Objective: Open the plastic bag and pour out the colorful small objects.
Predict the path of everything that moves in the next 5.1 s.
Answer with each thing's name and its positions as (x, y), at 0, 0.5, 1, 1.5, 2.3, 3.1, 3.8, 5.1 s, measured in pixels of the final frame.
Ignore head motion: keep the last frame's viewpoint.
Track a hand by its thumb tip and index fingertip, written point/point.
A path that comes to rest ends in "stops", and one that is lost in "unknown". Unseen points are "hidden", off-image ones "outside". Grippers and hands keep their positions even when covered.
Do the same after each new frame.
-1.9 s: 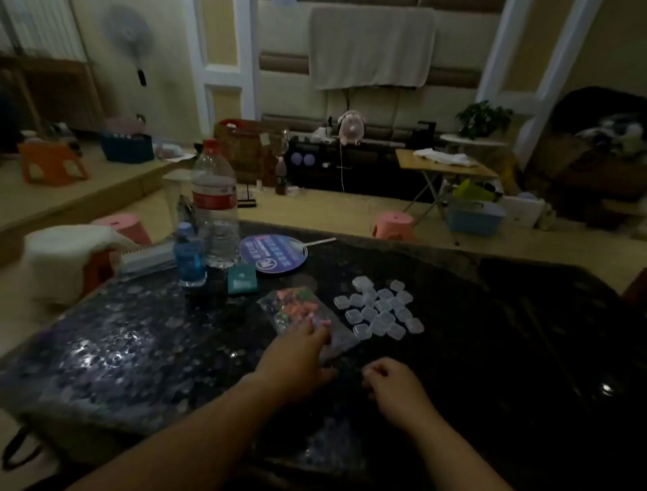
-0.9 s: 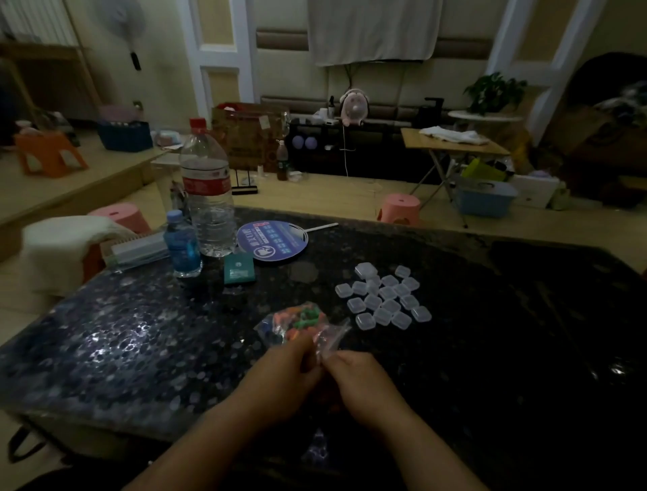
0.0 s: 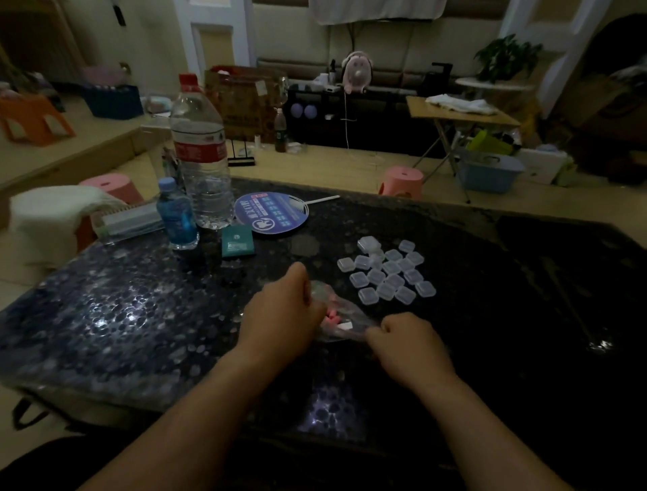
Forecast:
clear plastic bag: (334, 316) (345, 335) (331, 322) (321, 302) (321, 321) (305, 306) (299, 298) (296, 299)
bunch of colorful small pieces: (330, 316) (334, 327) (323, 318) (304, 310) (301, 331) (289, 319) (278, 308) (272, 299)
left hand: (320, 298)/(304, 297) (344, 286)/(332, 300) (306, 291)/(304, 308) (283, 260)/(287, 263) (281, 261)/(284, 277) (286, 280)/(289, 292) (256, 296)/(262, 297) (255, 287)/(253, 287)
right hand: (371, 332)/(387, 353) (368, 341)/(348, 342) (368, 318)/(348, 312) (390, 309)/(361, 296) (371, 331)/(347, 310) (304, 328)/(295, 315) (285, 305)/(278, 300) (255, 305)/(256, 306)

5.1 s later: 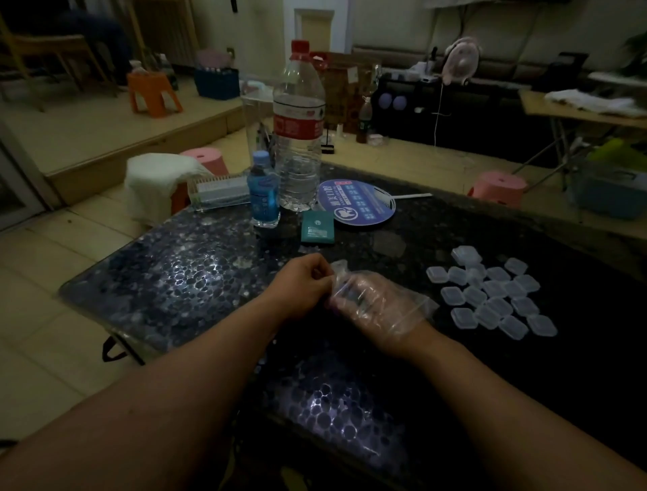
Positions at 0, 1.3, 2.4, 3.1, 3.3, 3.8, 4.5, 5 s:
clear plastic bag: (377, 303) (382, 299) (376, 301) (374, 300) (378, 300) (378, 301) (368, 287) (357, 285)
bunch of colorful small pieces: (351, 298) (355, 287) (354, 291) (359, 305) (372, 305) (352, 306) (338, 291) (361, 295)
left hand: (332, 280)/(330, 280) (335, 284)/(333, 282) (332, 284)/(332, 276) (320, 270)/(320, 275) (317, 271)/(317, 275) (335, 299)/(352, 278) (320, 273)/(322, 278) (313, 264)/(315, 271)
right hand: (332, 301)/(332, 302) (339, 292)/(340, 282) (335, 298)/(338, 300) (346, 306)/(353, 306) (357, 311)/(361, 308) (339, 309)/(348, 313) (331, 295)/(328, 295) (353, 296)/(355, 297)

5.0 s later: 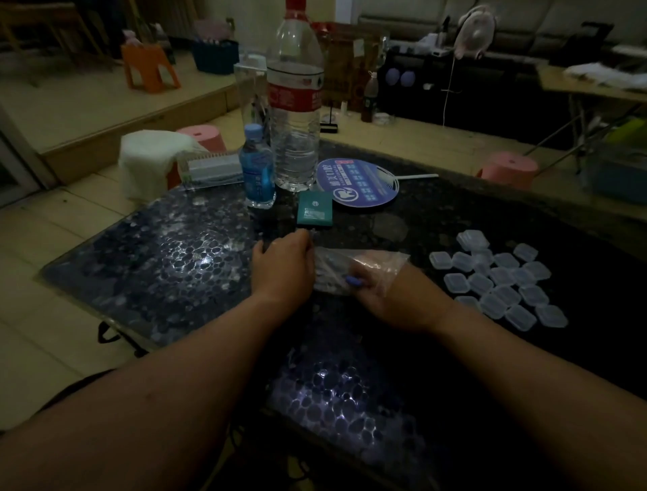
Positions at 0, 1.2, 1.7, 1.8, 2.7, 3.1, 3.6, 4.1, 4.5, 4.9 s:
clear plastic bag: (354, 271) (369, 274) (354, 278) (353, 279) (349, 269) (358, 276) (348, 268) (337, 263) (348, 270) (348, 263)
bunch of colorful small pieces: (358, 281) (388, 302) (367, 295) (365, 297) (376, 287) (391, 298) hidden hidden hidden (372, 293)
left hand: (308, 247)/(310, 255) (336, 269)/(330, 237) (329, 266)/(325, 263) (336, 277)/(329, 266) (329, 260)/(323, 263) (326, 260)/(321, 263) (332, 248)/(327, 230) (309, 256)/(308, 242) (340, 275)/(338, 248) (342, 283)/(335, 274)
right hand: (349, 283)/(351, 284) (386, 307)/(392, 304) (364, 299)/(369, 298) (355, 303)/(365, 296) (355, 292)/(367, 287) (404, 308)/(399, 283) (357, 280)/(355, 275) (347, 294)/(356, 287) (358, 292)/(368, 281) (361, 292)/(369, 288)

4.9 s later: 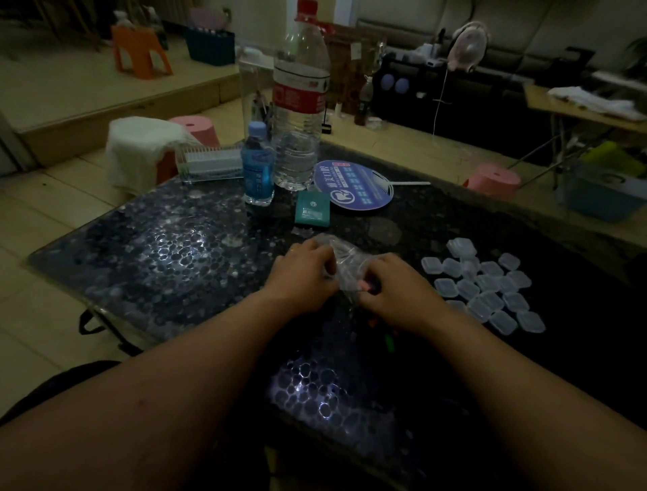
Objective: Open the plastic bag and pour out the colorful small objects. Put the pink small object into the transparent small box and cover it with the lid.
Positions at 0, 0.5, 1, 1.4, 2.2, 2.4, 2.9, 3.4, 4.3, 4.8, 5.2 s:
clear plastic bag: (347, 264) (349, 269) (350, 268) (356, 268) (351, 273) (355, 273) (340, 262) (391, 292) stops
bunch of colorful small pieces: (368, 294) (381, 320) (383, 311) (384, 308) (389, 315) (390, 314) (441, 330) stops
left hand: (339, 283)/(333, 273) (341, 287)/(329, 278) (327, 277)/(318, 271) (336, 274)/(331, 260) (333, 279)/(327, 271) (339, 279)/(334, 264) (364, 288)/(365, 278) (371, 296)/(377, 298) (402, 265)/(414, 259) (440, 309)/(446, 313) (378, 254)/(386, 260)
right hand: (358, 293)/(365, 289) (374, 281)/(374, 285) (399, 306)/(394, 304) (386, 293)/(393, 296) (390, 310)/(395, 305) (384, 303)/(387, 296) (451, 338)/(446, 332) (427, 371)/(436, 375) (522, 333)/(521, 325) (495, 417)/(503, 411) (443, 304)/(438, 299)

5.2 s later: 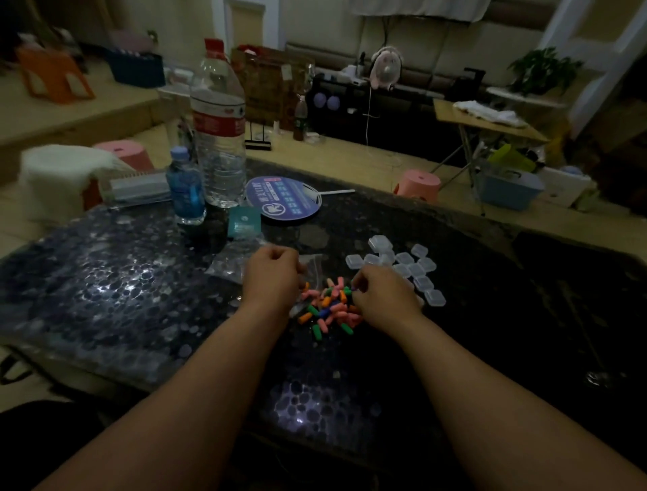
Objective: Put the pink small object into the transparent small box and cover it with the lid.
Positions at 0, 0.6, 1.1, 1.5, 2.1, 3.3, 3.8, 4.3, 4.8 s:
small transparent lidded box: hidden hidden (414, 335) (400, 346) (384, 354) (379, 350) stops
left hand: (292, 255)/(299, 259) (305, 250)/(311, 252) (345, 297)/(349, 303) (411, 363)/(398, 350) (386, 337)/(390, 355) (383, 359)/(387, 341) (384, 361)/(386, 345) (380, 359)/(380, 347) (380, 359)/(380, 349)
right hand: (358, 291)/(354, 288) (405, 296)/(404, 293) (406, 323)/(404, 323) (400, 334)/(394, 345) (383, 356)/(377, 338) (377, 345)/(379, 350) (377, 345)/(382, 353) (374, 344)/(381, 351) (372, 345)/(382, 353)

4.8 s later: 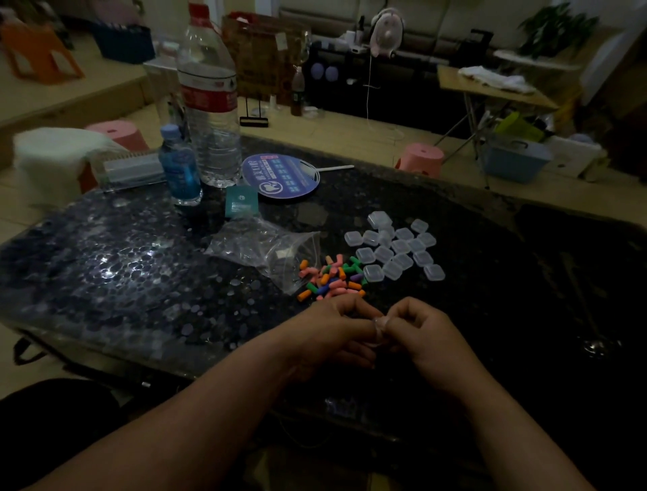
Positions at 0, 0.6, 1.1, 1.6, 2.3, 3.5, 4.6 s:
small transparent lidded box: (379, 328) (382, 328) (358, 334) (310, 307) (334, 313) (305, 306) (340, 305)
pink small piece: hidden hidden hidden (352, 295) (347, 307) (304, 313) (337, 310)
pink small piece: hidden hidden hidden hidden hidden (341, 291) (337, 317)
left hand: (383, 336)/(382, 325) (367, 331)/(377, 315) (366, 322)/(373, 340) (312, 287)/(327, 293) (340, 298)/(349, 292) (296, 276)/(321, 291) (331, 271)/(356, 285)
right hand: (374, 322)/(384, 330) (392, 319)/(385, 319) (355, 309)/(347, 316) (349, 291)/(360, 292) (350, 308)/(351, 310) (341, 293)/(343, 290) (342, 323)/(344, 318)

